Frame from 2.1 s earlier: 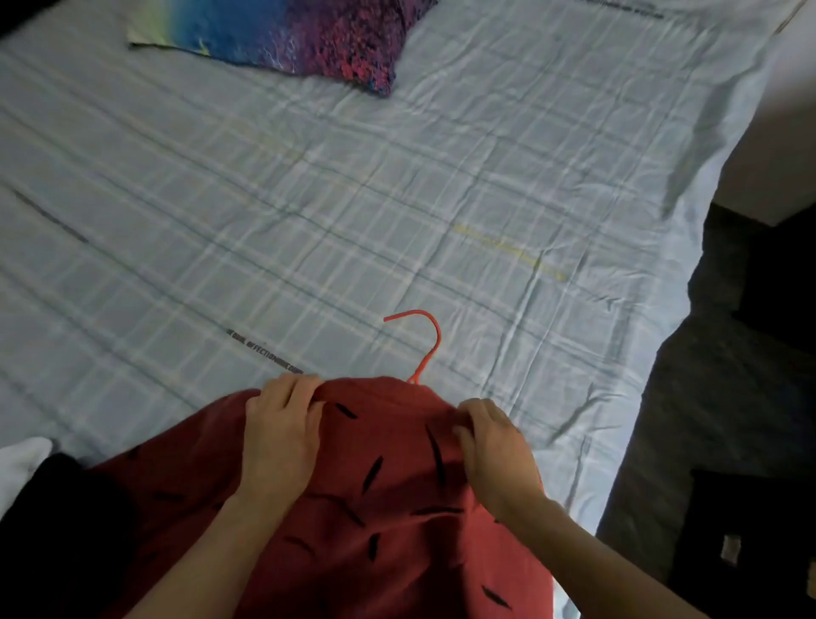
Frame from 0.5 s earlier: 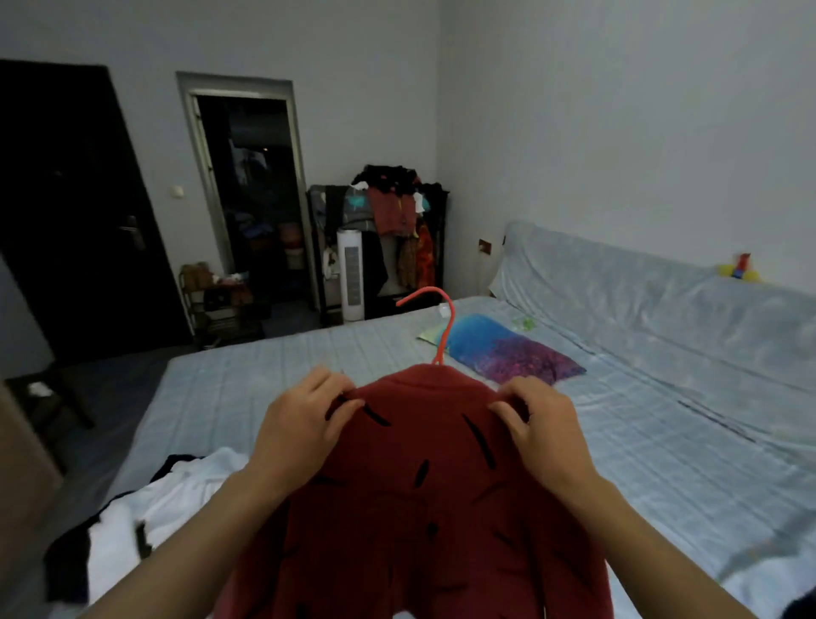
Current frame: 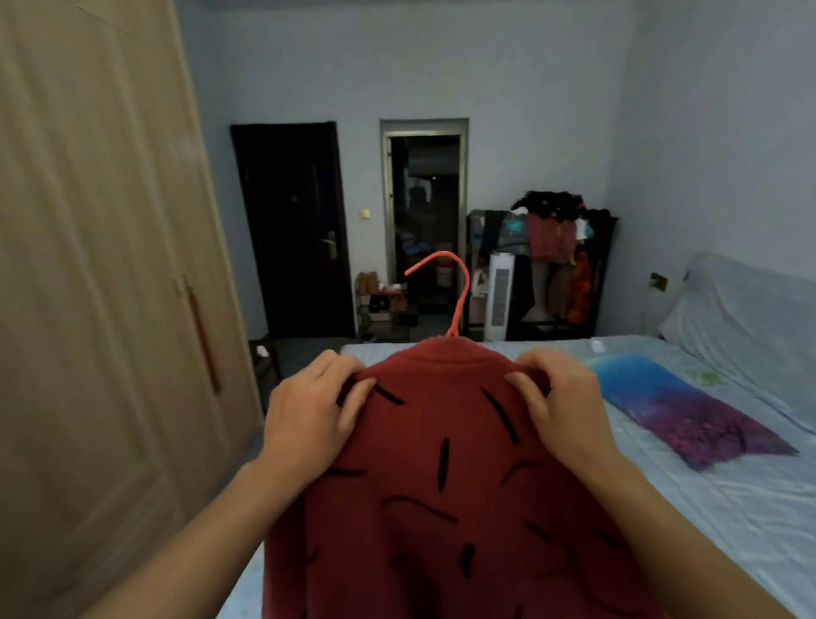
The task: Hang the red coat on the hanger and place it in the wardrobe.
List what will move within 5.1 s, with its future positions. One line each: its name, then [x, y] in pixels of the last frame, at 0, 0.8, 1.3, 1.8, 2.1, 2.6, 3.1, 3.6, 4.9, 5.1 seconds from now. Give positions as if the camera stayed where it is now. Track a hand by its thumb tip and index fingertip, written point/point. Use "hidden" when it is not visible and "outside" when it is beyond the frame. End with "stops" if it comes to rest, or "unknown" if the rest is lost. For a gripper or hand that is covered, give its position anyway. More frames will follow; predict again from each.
red coat on a hanger: [440, 498] outside outside hidden hidden hidden hidden hidden hidden hidden
left hand: [370, 377]/[361, 380] outside outside outside unknown
right hand: [513, 374]/[517, 374] outside outside unknown

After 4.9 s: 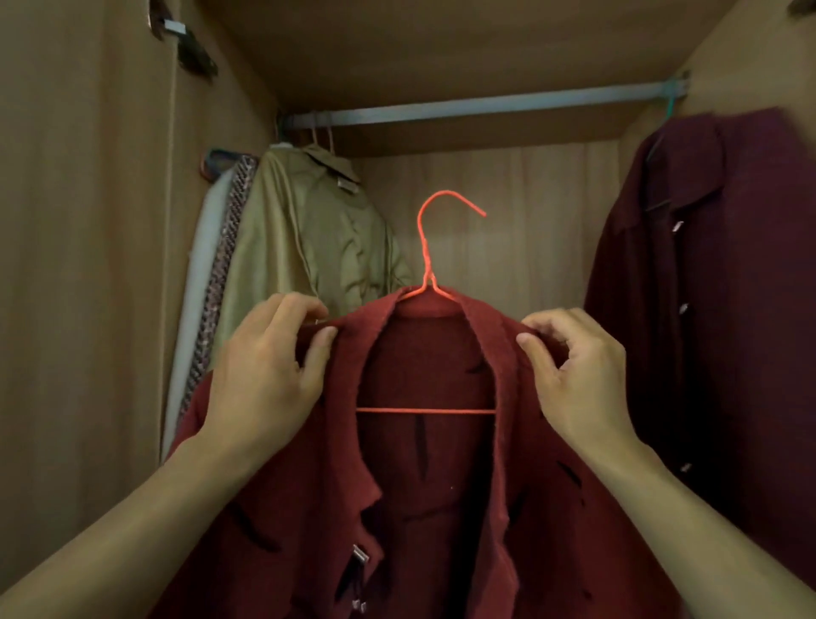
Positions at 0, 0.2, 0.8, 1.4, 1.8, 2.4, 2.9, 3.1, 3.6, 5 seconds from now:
red coat on a hanger: [421, 479] [416, 411] [410, 334] [340, 244] [319, 249] [327, 273] [323, 325] stops
left hand: [326, 328]/[320, 317] [336, 293]/[331, 276] [347, 232]/[352, 229] [293, 135]/[305, 136] [300, 140]/[306, 140] [299, 233]/[298, 195] [311, 352]/[290, 302] [308, 383]/[285, 336] [360, 393]/[331, 349] outside
right hand: [525, 337]/[525, 333] [499, 301]/[498, 297] [453, 253]/[452, 252] [386, 167]/[390, 166] [370, 170]/[373, 169] [352, 257]/[367, 232] [344, 340]/[357, 303] [347, 390]/[359, 347] [372, 393]/[381, 356] outside

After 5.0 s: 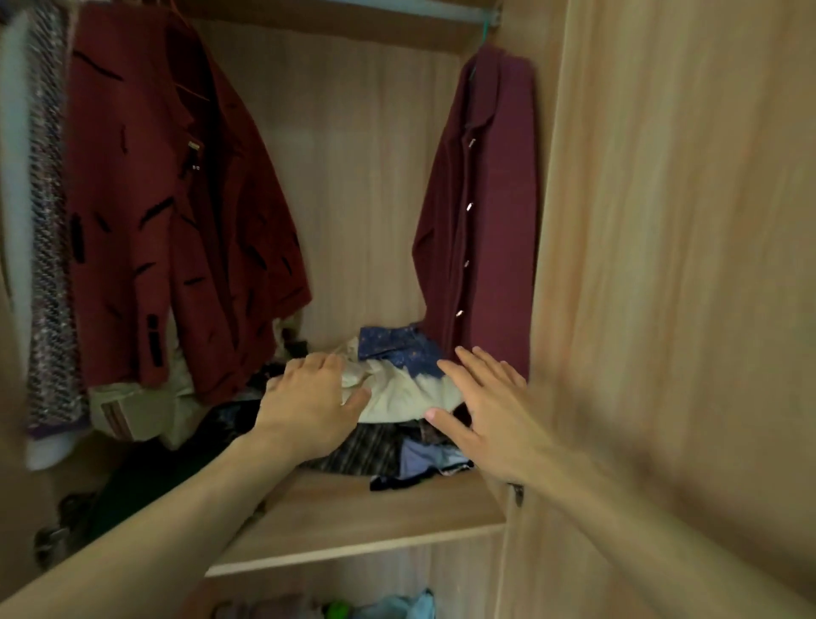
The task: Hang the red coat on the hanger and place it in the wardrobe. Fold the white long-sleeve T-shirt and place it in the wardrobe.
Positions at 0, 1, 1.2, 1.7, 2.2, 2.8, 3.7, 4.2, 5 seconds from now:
left hand: [369, 382]/[342, 372] outside unknown

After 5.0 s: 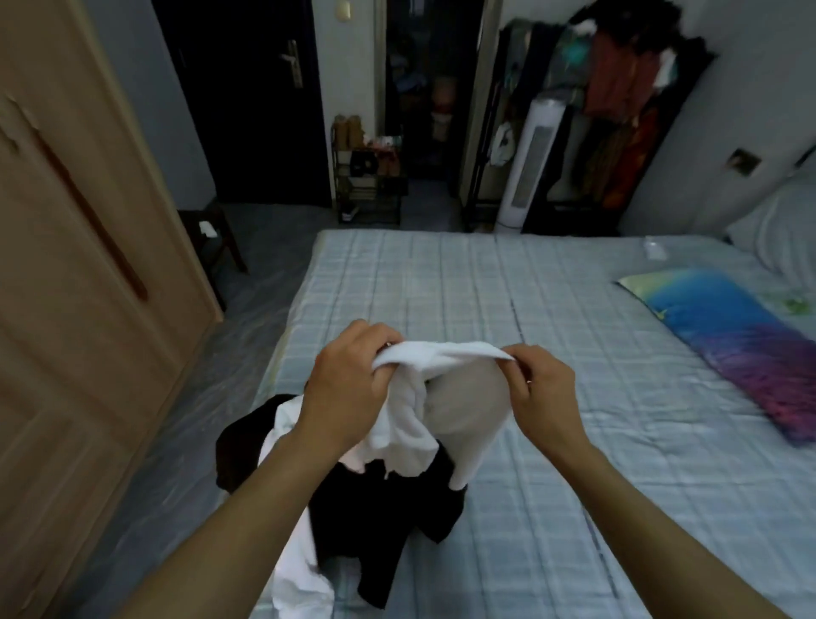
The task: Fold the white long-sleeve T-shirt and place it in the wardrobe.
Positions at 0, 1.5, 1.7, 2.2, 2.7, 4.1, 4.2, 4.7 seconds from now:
white long-sleeve T-shirt: [414, 408] outside outside outside outside outside outside outside

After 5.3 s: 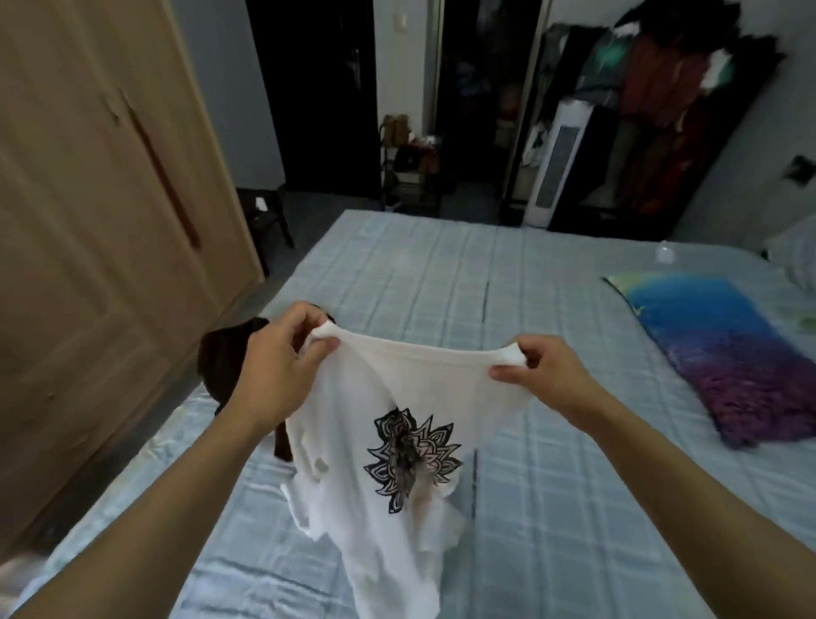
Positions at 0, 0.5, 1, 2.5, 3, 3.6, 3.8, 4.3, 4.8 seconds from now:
white long-sleeve T-shirt: [402, 453] [307, 356] [439, 480] [522, 409] [533, 405] [584, 446] [585, 446] [497, 419] [456, 409]
left hand: [333, 338]/[327, 335] [251, 114]/[246, 115] [348, 220]/[340, 240] [499, 246]/[499, 146] [545, 242]/[539, 226] [612, 258]/[580, 248] [598, 250]/[576, 242] [548, 191]/[523, 191] [508, 173]/[484, 178]
right hand: [492, 378]/[506, 374] [633, 106]/[624, 120] [656, 264]/[637, 288] [550, 232]/[537, 210] [596, 199]/[579, 185] [604, 234]/[607, 209] [599, 257]/[604, 233] [523, 371]/[538, 390] [492, 363]/[501, 347]

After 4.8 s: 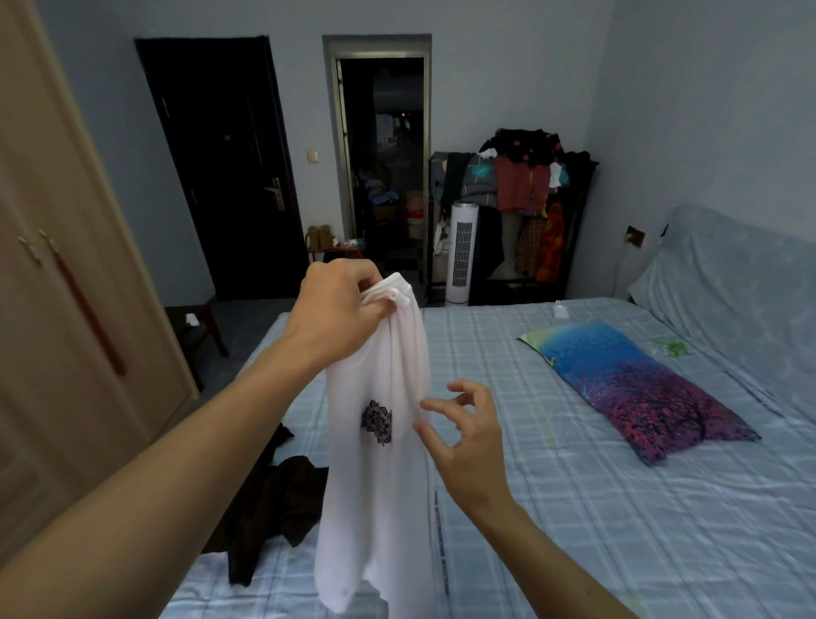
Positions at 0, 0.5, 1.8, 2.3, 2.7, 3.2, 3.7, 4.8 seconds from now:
white long-sleeve T-shirt: [379, 447] [387, 456] [394, 469] [386, 469] [381, 452] [420, 337] [437, 447] outside
left hand: [396, 294]/[382, 299] [396, 304]/[381, 308] [354, 344]/[346, 335] [370, 335]/[364, 328] [354, 357]/[343, 356] [368, 270]/[364, 268] [366, 428]/[369, 423] outside
right hand: [417, 424]/[420, 410] [414, 413]/[421, 387] [480, 371]/[479, 375] [450, 456]/[463, 465] [480, 420]/[475, 422] [500, 306]/[496, 303] [529, 449]/[523, 445] outside

